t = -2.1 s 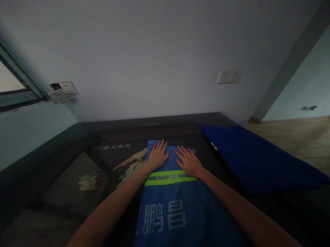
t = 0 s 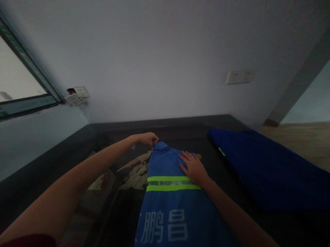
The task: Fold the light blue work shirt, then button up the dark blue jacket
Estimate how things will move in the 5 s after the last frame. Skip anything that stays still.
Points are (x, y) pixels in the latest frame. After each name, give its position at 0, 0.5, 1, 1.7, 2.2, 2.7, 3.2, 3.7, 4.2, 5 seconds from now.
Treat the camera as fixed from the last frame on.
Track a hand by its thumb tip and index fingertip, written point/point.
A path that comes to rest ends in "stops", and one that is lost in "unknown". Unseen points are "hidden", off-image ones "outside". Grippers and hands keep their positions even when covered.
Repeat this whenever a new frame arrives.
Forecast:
light blue work garment with reflective stripe: (180, 209) (180, 210) (179, 210) (181, 216) (187, 229) (188, 231) (180, 204) (179, 195) (178, 197) (183, 231)
left hand: (153, 149)/(152, 144) (154, 146)/(153, 146) (156, 144)/(154, 144) (169, 156)/(166, 146) (151, 153)/(150, 149) (155, 159)/(152, 160) (154, 148)/(152, 147) (154, 144)/(151, 142) (169, 149)/(169, 142) (169, 183)/(174, 173)
right hand: (180, 164)/(179, 156) (180, 164)/(179, 156) (180, 164)/(179, 156) (180, 165)/(179, 155) (197, 156)/(198, 150) (189, 164)/(196, 164) (189, 152)/(191, 152) (188, 147)/(189, 143) (177, 149)/(178, 143) (181, 180)/(179, 167)

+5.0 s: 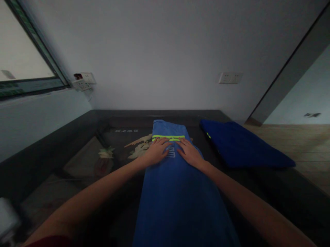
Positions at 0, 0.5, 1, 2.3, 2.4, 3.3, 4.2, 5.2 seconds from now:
light blue work garment with reflective stripe: (176, 178) (177, 186) (180, 199) (182, 212) (182, 211) (181, 190) (185, 211) (185, 205)
left hand: (168, 150)/(172, 144) (165, 167)/(169, 158) (153, 246)/(169, 236) outside outside (153, 230)/(151, 230) outside outside
right hand: (177, 149)/(176, 142) (179, 160)/(176, 151) (214, 228)/(199, 221) outside outside outside/(220, 217) outside outside

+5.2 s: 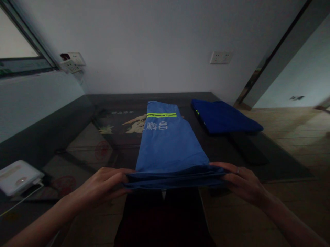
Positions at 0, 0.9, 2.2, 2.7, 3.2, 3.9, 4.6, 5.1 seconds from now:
light blue work garment with reflective stripe: (170, 146) (171, 154) (170, 159) (169, 169) (182, 168) (167, 140) (169, 145) (166, 145)
left hand: (129, 189)/(126, 186) (127, 205)/(139, 194) (135, 214)/(151, 201) unknown
right hand: (223, 178)/(220, 181) (227, 192)/(215, 178) (217, 202)/(199, 193) (242, 205)/(226, 185) (264, 151)/(250, 151) (179, 105)/(179, 105) (178, 114)/(178, 114) (178, 115)/(178, 111)

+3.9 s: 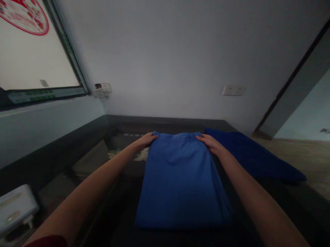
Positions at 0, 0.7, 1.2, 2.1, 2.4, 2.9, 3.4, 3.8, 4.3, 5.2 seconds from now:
left hand: (159, 137)/(160, 138) (157, 144)/(157, 143) (158, 144)/(159, 144) (165, 151)/(165, 144) (166, 150)/(165, 144) (152, 144)/(155, 143) (133, 201)/(134, 198) (144, 213)/(141, 209) (143, 207)/(138, 212) (147, 208)/(140, 216)
right hand: (194, 137)/(193, 137) (192, 145)/(191, 145) (192, 146)/(191, 141) (192, 183)/(187, 169) (192, 183)/(187, 170) (202, 178)/(197, 169) (239, 220)/(236, 217) (220, 224)/(228, 226) (235, 218)/(242, 224) (228, 228)/(236, 235)

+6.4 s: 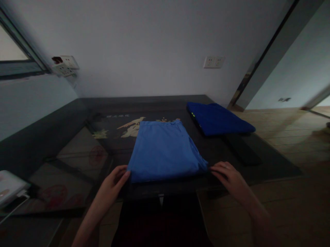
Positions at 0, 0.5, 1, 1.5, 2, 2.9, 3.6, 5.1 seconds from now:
left hand: (132, 171)/(130, 169) (136, 155)/(131, 146) (137, 157)/(138, 147) (138, 150)/(136, 142) (143, 132)/(140, 126) (161, 146)/(160, 137) (161, 145)/(161, 137) (152, 132)/(152, 125)
right hand: (212, 169)/(208, 170) (194, 155)/(195, 152) (207, 152)/(204, 151) (195, 152)/(200, 158) (201, 151)/(202, 157) (188, 135)/(190, 135) (192, 136)/(192, 134) (180, 134)/(178, 126)

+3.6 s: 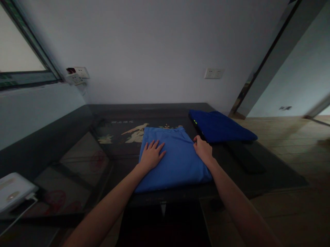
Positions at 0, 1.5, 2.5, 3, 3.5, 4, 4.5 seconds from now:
left hand: (165, 151)/(164, 143) (156, 138)/(156, 131) (145, 151)/(146, 149) (138, 184)/(135, 183) (140, 183)/(137, 188) (138, 177)/(137, 178) (141, 177)/(131, 172)
right hand: (195, 143)/(195, 141) (183, 141)/(182, 133) (214, 164)/(211, 163) (210, 182)/(214, 183) (206, 174)/(209, 179) (215, 168)/(213, 173) (212, 173)/(214, 174)

